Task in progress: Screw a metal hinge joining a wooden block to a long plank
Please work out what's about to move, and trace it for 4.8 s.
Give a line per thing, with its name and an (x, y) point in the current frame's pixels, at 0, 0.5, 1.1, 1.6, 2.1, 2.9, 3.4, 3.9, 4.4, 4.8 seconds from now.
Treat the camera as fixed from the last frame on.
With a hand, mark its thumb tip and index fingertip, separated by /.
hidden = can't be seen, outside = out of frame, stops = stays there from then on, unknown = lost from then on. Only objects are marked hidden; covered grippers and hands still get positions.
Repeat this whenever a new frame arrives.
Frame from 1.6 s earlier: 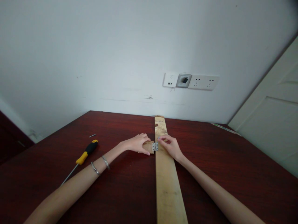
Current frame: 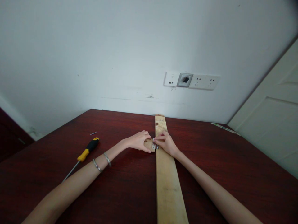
left hand: (151, 154)/(151, 142) (151, 154)/(151, 142) (151, 154)/(151, 141) (151, 154)/(151, 141) (150, 154)/(152, 141) (151, 155)/(152, 141) (151, 155)/(153, 140) (144, 121)/(146, 118) (99, 130)/(99, 130) (91, 135)/(90, 134)
right hand: (154, 141)/(153, 140) (154, 141)/(152, 140) (154, 141)/(153, 140) (154, 141)/(153, 140) (155, 141)/(153, 137) (159, 138)/(155, 137) stops

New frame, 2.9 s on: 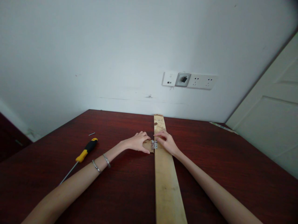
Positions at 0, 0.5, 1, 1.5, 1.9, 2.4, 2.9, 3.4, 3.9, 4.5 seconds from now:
small metal screw: (92, 133) (92, 133) (92, 133) (92, 133) (91, 134) (116, 118) (152, 132) (153, 134) stops
left hand: (149, 155)/(151, 141) (150, 155)/(152, 140) (143, 121)/(144, 118) (97, 131)/(97, 130) (90, 136)/(89, 135) (113, 121)/(114, 122) (151, 135)/(150, 134) (154, 137)/(152, 137) (154, 138)/(153, 137) (153, 143)/(152, 137)

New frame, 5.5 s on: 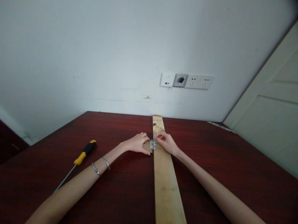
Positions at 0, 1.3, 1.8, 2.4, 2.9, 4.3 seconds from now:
small metal screw: (156, 139) (152, 146) (151, 146) (151, 146) (151, 144) hidden
right hand: (155, 138)/(155, 139) (152, 147)/(152, 147) (152, 148)/(152, 148) (155, 141)/(153, 139) (152, 142)/(151, 141) (157, 137)/(154, 135)

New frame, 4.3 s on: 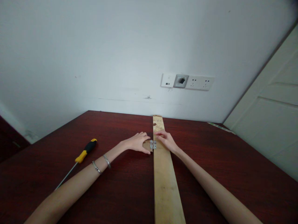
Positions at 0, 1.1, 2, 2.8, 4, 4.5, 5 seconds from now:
yellow and black screwdriver: (82, 156) (81, 157) (105, 134) (149, 115) (161, 113) (160, 113) (157, 116)
left hand: (150, 155)/(151, 140) (95, 141)/(92, 138) (114, 124)/(114, 126) (154, 105)/(153, 100) (144, 152)/(148, 137) (144, 155)/(148, 141) (144, 154)/(148, 141)
right hand: (158, 137)/(154, 135) (157, 138)/(153, 136) (156, 125)/(152, 123) (152, 115)/(152, 97) (163, 111)/(168, 96) (162, 112)/(168, 97) (159, 115)/(164, 100)

